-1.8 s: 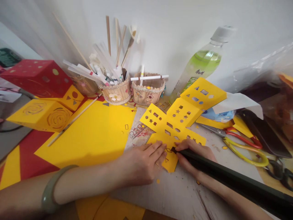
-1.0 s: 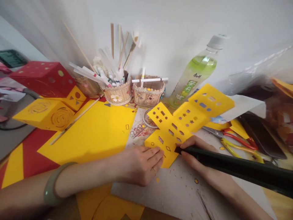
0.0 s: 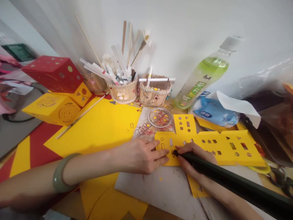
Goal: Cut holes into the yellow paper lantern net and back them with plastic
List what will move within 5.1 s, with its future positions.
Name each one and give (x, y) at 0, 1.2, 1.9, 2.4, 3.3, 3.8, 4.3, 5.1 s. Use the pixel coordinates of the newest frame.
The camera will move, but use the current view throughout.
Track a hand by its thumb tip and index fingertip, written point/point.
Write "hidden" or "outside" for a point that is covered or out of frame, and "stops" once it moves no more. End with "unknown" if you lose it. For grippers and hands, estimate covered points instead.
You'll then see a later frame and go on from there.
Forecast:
yellow paper lantern net with cut-out shapes: (198, 143) (197, 142) (197, 142) (197, 142) (186, 132) stops
black utility knife: (229, 180) (225, 184) (227, 184) (227, 185) (234, 175) (225, 184) (218, 188) (216, 188)
left hand: (161, 160)/(167, 160) (159, 161)/(167, 159) (159, 160)/(166, 157) (159, 160)/(167, 158) (164, 175)/(169, 164) (165, 170)/(170, 161) stops
right hand: (181, 155)/(179, 156) (179, 158)/(179, 158) (181, 158)/(180, 158) (181, 158)/(180, 159) (186, 154)/(189, 149) (179, 155)/(180, 155) (178, 156)/(179, 156) (177, 157)/(179, 157)

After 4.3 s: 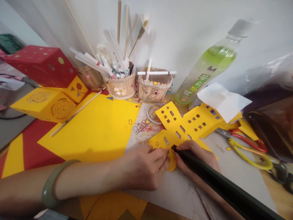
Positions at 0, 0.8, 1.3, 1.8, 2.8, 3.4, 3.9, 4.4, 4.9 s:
yellow paper lantern net with cut-out shapes: (188, 127) (186, 127) (187, 128) (191, 133) (200, 142) stops
black utility knife: (221, 186) (218, 186) (223, 186) (234, 175) (229, 189) (230, 186) (234, 181) (234, 180) (235, 179)
right hand: (178, 153)/(179, 153) (177, 155)/(179, 155) (179, 155)/(181, 156) (181, 152)/(181, 154) (179, 159)/(180, 160) (182, 162)/(184, 163) (182, 159)/(181, 161) stops

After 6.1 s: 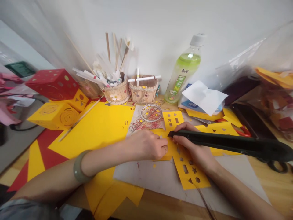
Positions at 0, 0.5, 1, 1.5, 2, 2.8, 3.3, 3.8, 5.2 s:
yellow paper lantern net with cut-out shapes: (188, 147) (188, 148) (183, 127) (181, 117) (180, 118) (179, 118) (179, 118) (179, 118) (186, 146)
black utility knife: (224, 143) (230, 139) (247, 140) (229, 144) (215, 147) (209, 146) (207, 146) (208, 154) (212, 136)
left hand: (162, 143)/(158, 147) (133, 98)/(136, 95) (154, 148)/(155, 148) (157, 143)/(158, 143) (157, 143)/(159, 142) (157, 143)/(158, 142) (157, 143)/(159, 142) (156, 144)/(159, 141) (153, 143)/(154, 146)
right hand: (175, 135)/(176, 133) (178, 134)/(180, 130) (195, 125)/(199, 122) (173, 134)/(175, 133) (168, 137)/(169, 136) (167, 137)/(168, 136) (168, 137)/(168, 137) (168, 138)/(169, 139) (183, 133)/(186, 131)

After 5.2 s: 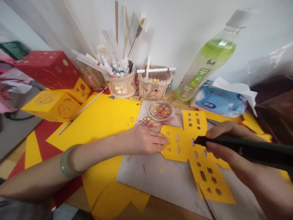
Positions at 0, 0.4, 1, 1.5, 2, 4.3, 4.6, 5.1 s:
yellow paper lantern net with cut-out shapes: (201, 153) (200, 163) (192, 177) (192, 175) (191, 175) (207, 157) (208, 144) (205, 141)
black utility knife: (247, 150) (244, 156) (231, 144) (222, 150) (219, 150) hidden (237, 170) (225, 168)
left hand: (162, 146)/(162, 148) (161, 137)/(159, 132) (161, 137)/(161, 136) (160, 135)/(161, 137) (161, 135)/(161, 136) (162, 144)/(158, 145) (162, 151)/(162, 147) (165, 147)/(159, 146)
right hand: (203, 140)/(207, 138) (194, 147)/(195, 145) (170, 138)/(171, 139) (168, 140)/(168, 140) (168, 141)/(167, 140) unknown

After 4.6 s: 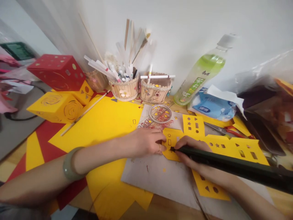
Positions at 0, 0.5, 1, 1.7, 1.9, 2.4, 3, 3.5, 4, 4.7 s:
yellow paper lantern net with cut-out shapes: (205, 144) (203, 141) (203, 141) (205, 142) (206, 141) (212, 154) (212, 155) (209, 154) (212, 152) (226, 159)
black utility knife: (230, 165) (220, 164) (220, 170) (227, 164) (232, 162) (251, 157) (253, 152) (249, 150) (254, 148) (262, 152)
left hand: (163, 152)/(163, 148) (166, 148)/(161, 147) (165, 148)/(158, 148) (165, 150)/(167, 149) (167, 148)/(174, 134) (178, 159)/(178, 124) (166, 151)/(176, 146) (167, 151)/(173, 153) (170, 155)/(174, 151) (186, 159)/(188, 130)
right hand: (177, 150)/(177, 152) (176, 151)/(176, 153) (179, 155)/(179, 156) (179, 150)/(180, 153) (182, 149)/(183, 150) (190, 141)/(192, 141) (193, 138)/(196, 137) (191, 136)/(195, 136) (193, 135)/(196, 133) (199, 136)/(200, 135)

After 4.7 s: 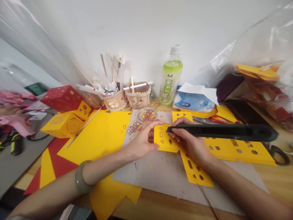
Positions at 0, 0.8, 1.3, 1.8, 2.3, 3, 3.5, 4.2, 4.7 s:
yellow paper lantern net with cut-out shapes: (195, 143) (193, 144) (190, 144) (186, 143) (185, 142) (185, 142) (186, 143) (181, 135) (180, 135)
black utility knife: (221, 131) (221, 131) (209, 139) (201, 140) (200, 139) (199, 140) (204, 130) (193, 143) (191, 145)
left hand: (163, 150)/(165, 125) (155, 141)/(160, 132) (152, 142)/(155, 141) (151, 141)/(154, 142) (151, 141)/(153, 143) (151, 142)/(153, 143) (157, 142)/(155, 141) (148, 143)/(150, 145) (148, 141)/(150, 144)
right hand: (173, 128)/(175, 128) (173, 128)/(174, 129) (163, 140)/(164, 139) (159, 143)/(159, 140) (158, 141)/(159, 140) (158, 141)/(159, 141) (170, 128)/(171, 127) (159, 141)/(159, 141) (161, 142)/(161, 142)

